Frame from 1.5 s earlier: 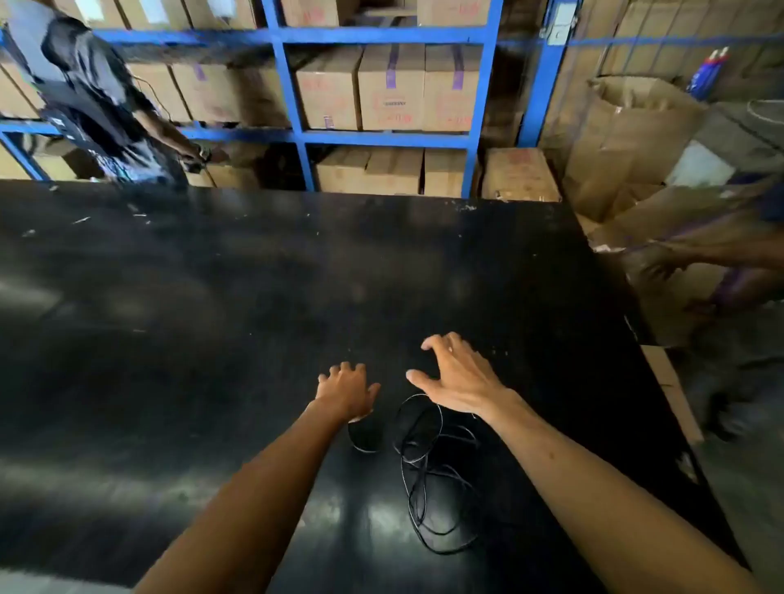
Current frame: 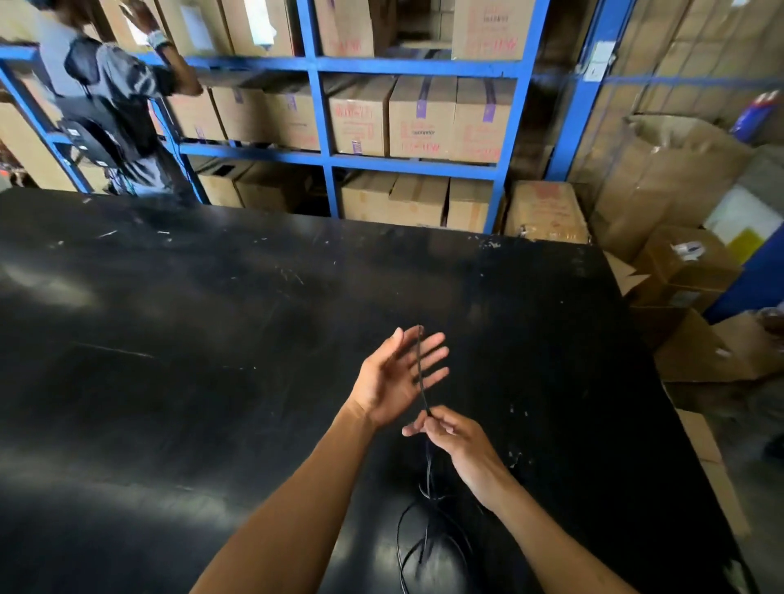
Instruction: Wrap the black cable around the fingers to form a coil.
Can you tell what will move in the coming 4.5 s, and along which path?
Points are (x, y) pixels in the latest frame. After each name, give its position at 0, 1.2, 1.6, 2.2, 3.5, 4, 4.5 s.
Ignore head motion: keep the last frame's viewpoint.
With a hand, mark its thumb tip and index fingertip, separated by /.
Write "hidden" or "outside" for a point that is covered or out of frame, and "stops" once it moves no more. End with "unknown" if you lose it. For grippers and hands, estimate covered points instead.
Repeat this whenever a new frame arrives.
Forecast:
black cable: (429, 502) (471, 340) (451, 354) (451, 347) (447, 293) (473, 413) (465, 288)
left hand: (410, 332)/(428, 339) (398, 303)/(435, 315) (407, 255)/(454, 252) (418, 304)/(458, 318) (394, 231)/(443, 224) (476, 330)/(521, 366) (420, 225)/(475, 226)
right hand: (422, 421)/(416, 435) (483, 357)/(486, 385) (461, 407)/(456, 450) (500, 335)/(522, 346) (463, 402)/(441, 400) (505, 319)/(517, 317) (479, 390)/(450, 400)

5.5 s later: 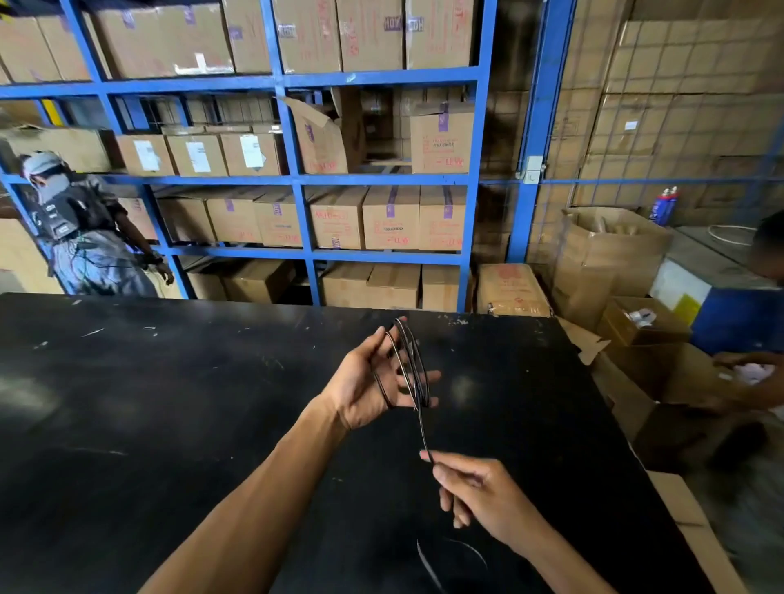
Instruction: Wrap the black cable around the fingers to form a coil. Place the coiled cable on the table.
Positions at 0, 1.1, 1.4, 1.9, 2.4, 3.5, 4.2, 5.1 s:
black cable: (410, 367) (421, 376) (422, 453) (398, 364) (434, 479) (406, 386) (406, 408) (445, 429)
left hand: (393, 331)/(424, 332) (409, 333)/(444, 326) (439, 394)/(475, 413) (376, 332)/(405, 326) (450, 415)/(490, 438) (368, 344)/(402, 368) (363, 349)/(381, 403) (431, 379)/(434, 408)
right hand: (437, 472)/(421, 456) (434, 455)/(439, 489) (470, 394)/(489, 398) (443, 437)/(423, 438) (462, 416)/(472, 410) (474, 397)/(471, 399) (426, 394)/(424, 373) (462, 385)/(456, 411)

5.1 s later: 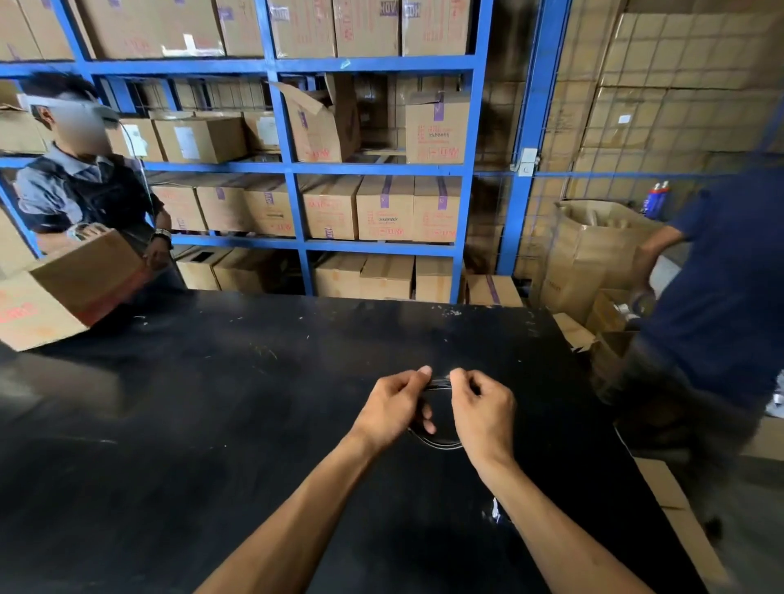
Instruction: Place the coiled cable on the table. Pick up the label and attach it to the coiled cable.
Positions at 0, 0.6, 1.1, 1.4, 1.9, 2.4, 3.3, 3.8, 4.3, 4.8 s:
black cable: (441, 415) (469, 438) (452, 448) (438, 468) (438, 477) (433, 491) (452, 486) (466, 486) (479, 471) (474, 466)
white label with black strap: (495, 509) (495, 509) (495, 509) (495, 509) (495, 509) (487, 507) hidden hidden hidden (476, 424)
left hand: (427, 367)/(430, 395) (467, 413)/(471, 411) (431, 431)/(429, 447) (418, 453)/(413, 467) (422, 454)/(420, 467) (417, 467)/(409, 482) (443, 460)/(440, 476) (461, 455)/(457, 473) (470, 446)/(477, 446) (465, 449)/(469, 436)
right hand: (458, 372)/(452, 397) (493, 385)/(490, 387) (500, 446)/(503, 457) (497, 507)/(496, 510) (502, 475)/(495, 475) (491, 498)/(492, 499) (468, 484)/(465, 481) (479, 470)/(476, 466) (485, 450)/(489, 440) (490, 441)/(483, 434)

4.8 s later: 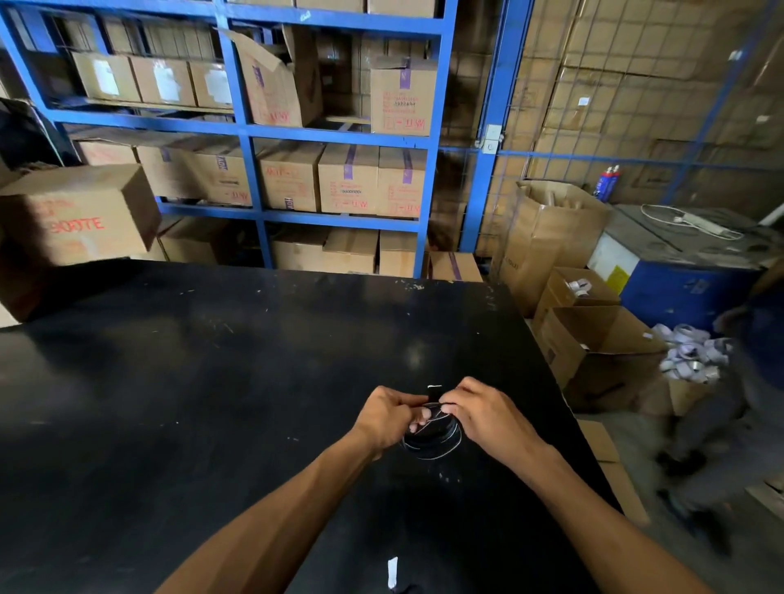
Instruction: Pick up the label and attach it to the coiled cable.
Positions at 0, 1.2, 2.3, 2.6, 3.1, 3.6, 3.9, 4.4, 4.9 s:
black cable: (432, 430) (437, 403) (415, 422) (414, 428) (376, 459) (372, 493) (408, 479) (421, 443) (418, 428)
white label with black strap: (435, 391) (427, 423) (408, 455) (416, 461) (373, 490) (370, 531) (415, 512) (436, 476) (416, 459)
white label with black strap: (393, 573) (393, 573) (393, 573) (393, 573) (393, 573) (404, 527) (423, 442) (428, 399) (426, 394)
left hand: (424, 414)/(428, 402) (395, 365)/(401, 385) (408, 384)/(413, 399) (412, 398)/(412, 411) (362, 438)/(369, 447) (356, 472)/(361, 485) (395, 456)/(404, 463) (422, 419)/(429, 420) (419, 397)/(417, 413)
right hand: (448, 406)/(441, 399) (450, 389)/(450, 409) (443, 401)/(432, 390) (440, 401)/(430, 396) (407, 514)/(413, 509) (419, 543)/(415, 548) (436, 462)/(426, 463) (434, 416)/(430, 426) (431, 416)/(450, 412)

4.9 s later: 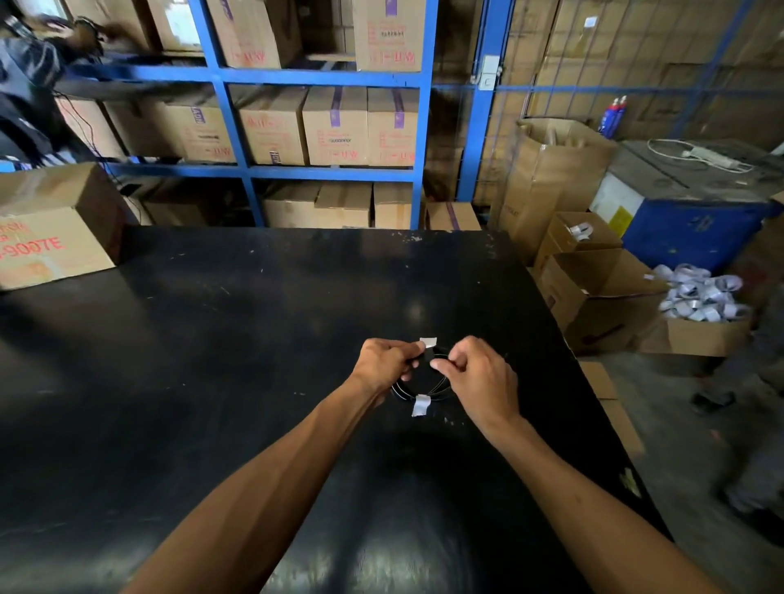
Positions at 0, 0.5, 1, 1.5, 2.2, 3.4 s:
black cable: (423, 376) (434, 355) (433, 362) (441, 373) (445, 390) (424, 421)
white label with black strap: (421, 405) (435, 378) (442, 374) (453, 379) hidden (435, 441)
white label with black strap: (429, 343) (442, 321) (443, 317) (445, 337) (444, 356) (411, 393)
left hand: (423, 347)/(421, 362) (438, 329)/(441, 339) (443, 334)/(445, 339) (446, 357)/(449, 361) (438, 392)/(439, 378) (415, 405)/(408, 402)
right hand: (435, 363)/(453, 359) (443, 344)/(443, 349) (447, 331)/(449, 333) (443, 342)/(446, 346) (453, 348)/(455, 356) (441, 406)/(438, 402)

